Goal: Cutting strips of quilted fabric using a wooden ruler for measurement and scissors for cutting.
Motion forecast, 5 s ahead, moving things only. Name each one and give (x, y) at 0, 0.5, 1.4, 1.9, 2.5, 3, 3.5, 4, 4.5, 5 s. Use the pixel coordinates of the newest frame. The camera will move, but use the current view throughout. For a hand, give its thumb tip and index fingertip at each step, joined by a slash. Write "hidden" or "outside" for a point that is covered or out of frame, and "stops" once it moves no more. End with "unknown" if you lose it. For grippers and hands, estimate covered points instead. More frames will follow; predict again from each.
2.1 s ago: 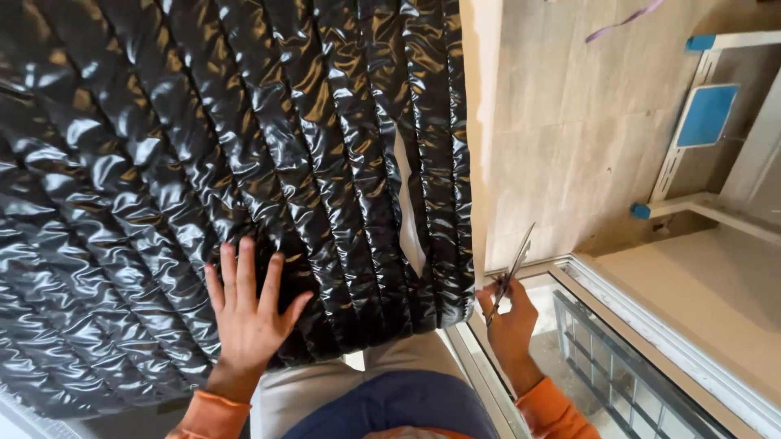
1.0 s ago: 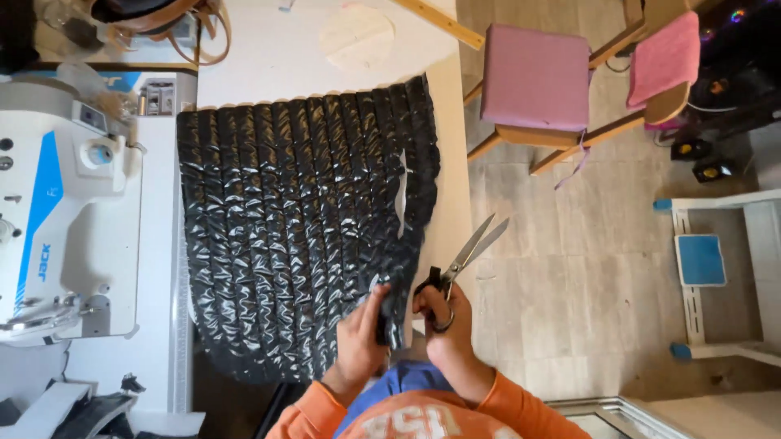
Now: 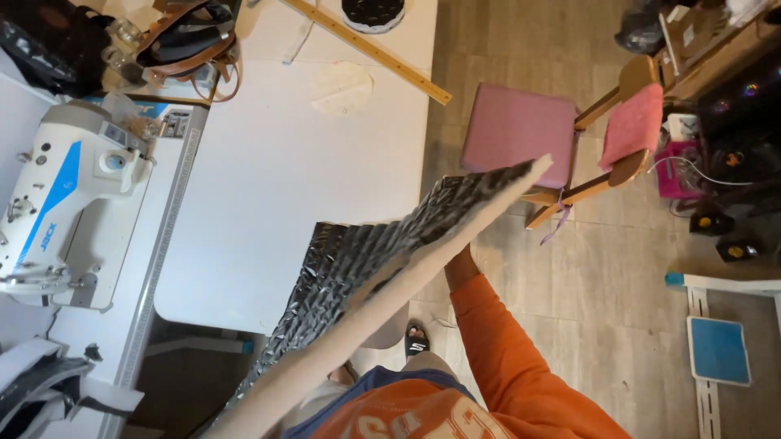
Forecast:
quilted fabric panel, glossy black with white backing: (237, 271) (235, 277) (302, 245) (321, 255) (340, 265) (353, 244) (348, 237) stops
metal tailor's scissors with black handles: (456, 239) (486, 203) (428, 290) (458, 229) (332, 178) (333, 248) (336, 245) (342, 253) (266, 255) (262, 255)
right hand: (464, 208)/(458, 205) (447, 198)/(465, 197) (411, 287)/(422, 292) (442, 246)/(457, 237) (331, 200)/(330, 186) (342, 262)/(335, 238) (327, 249)/(337, 234) (340, 254)/(342, 239) (271, 246)/(266, 245) (266, 243)/(265, 247)

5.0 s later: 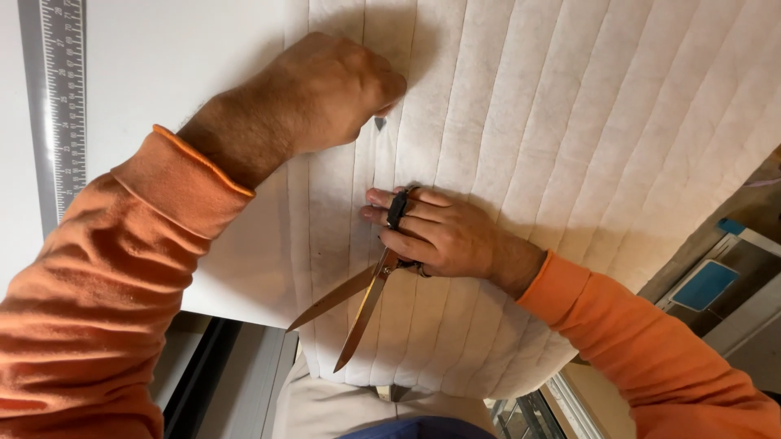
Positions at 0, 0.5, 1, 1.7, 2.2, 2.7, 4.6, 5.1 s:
quilted fabric panel, glossy black with white backing: (506, 171) (495, 176) (492, 177) (492, 181) (492, 180) (488, 182) (467, 187) (423, 126)
metal tailor's scissors with black handles: (383, 270) (535, 157) (509, 141) (509, 136) (495, 127) (462, 115) hidden outside
left hand: (353, 99)/(363, 114) (361, 107)/(374, 119) (361, 93)/(365, 101) (360, 79)/(371, 95) (371, 73)/(374, 88) (368, 74)/(369, 91) (263, 334)/(223, 317) unknown
right hand: (390, 231)/(387, 237) (535, 187)/(554, 150) (533, 163)/(537, 131) (536, 155)/(538, 122) (524, 147)/(526, 117) (487, 140)/(494, 103) unknown

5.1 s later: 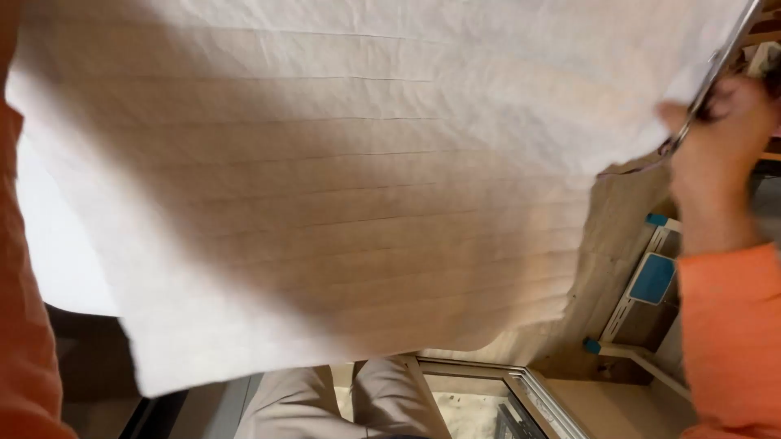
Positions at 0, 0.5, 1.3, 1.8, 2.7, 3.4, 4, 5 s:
quilted fabric panel, glossy black with white backing: (342, 159) (340, 164) (336, 174) (336, 174) (327, 187) (324, 192) (325, 197) (316, 172)
metal tailor's scissors with black handles: (708, 85) (510, 407) (463, 312) (477, 278) (534, 210) (520, 190) (501, 183) (566, 243)
right hand: (657, 101)/(693, 88) (477, 417)/(480, 414) (476, 322)/(478, 302) (501, 287)/(497, 264) (552, 230)/(550, 208) (551, 207)/(538, 182) (527, 205)/(526, 173) (551, 256)/(564, 248)

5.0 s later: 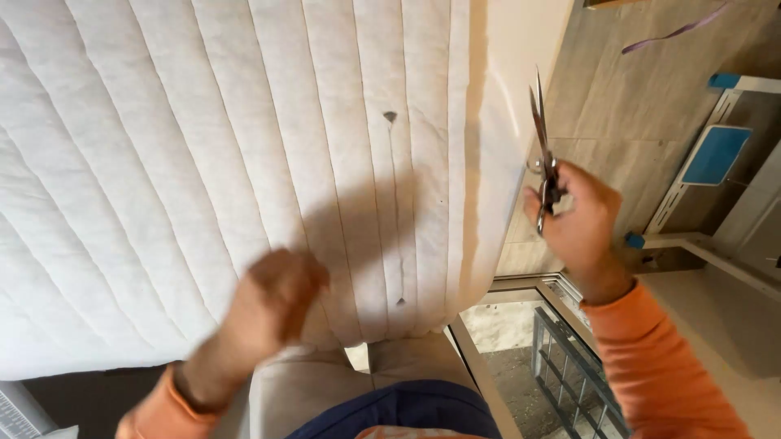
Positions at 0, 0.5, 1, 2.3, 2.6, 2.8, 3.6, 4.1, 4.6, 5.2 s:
quilted fabric panel, glossy black with white backing: (226, 152) (226, 152) (226, 152) hidden (288, 172) stops
metal tailor's scissors with black handles: (547, 165) (527, 97) outside hidden (521, 5) (531, 244) (438, 190) (427, 194) (421, 187) (419, 191)
left hand: (310, 275)/(320, 292) (238, 386)/(242, 373) (230, 310)/(150, 266) unknown
right hand: (530, 184)/(543, 172) (497, 126)/(524, 113) (460, 44)/(496, 10) unknown

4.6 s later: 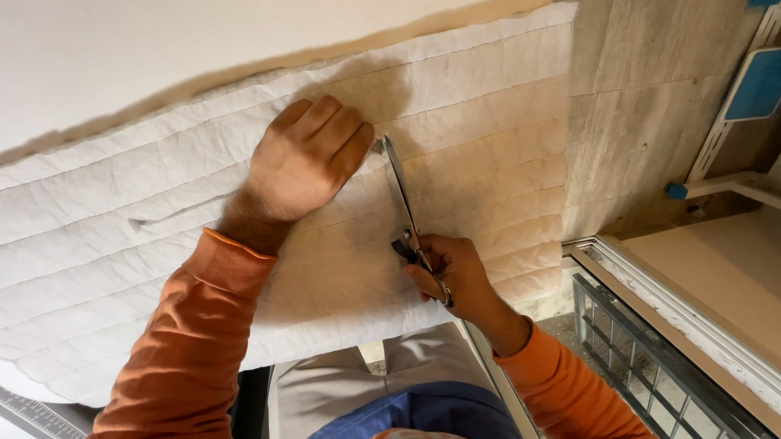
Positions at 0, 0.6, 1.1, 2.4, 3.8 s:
metal tailor's scissors with black handles: (411, 235) (411, 237) (438, 248) (492, 134) (488, 139)
left hand: (368, 125)/(358, 135) (369, 124)/(360, 138) (368, 123)/(365, 127) (353, 166)/(362, 176) (350, 169)/(357, 175)
right hand: (405, 270)/(404, 258) (407, 271)/(406, 260) (431, 281)/(439, 284) (584, 90)/(565, 106) (575, 101)/(593, 139)

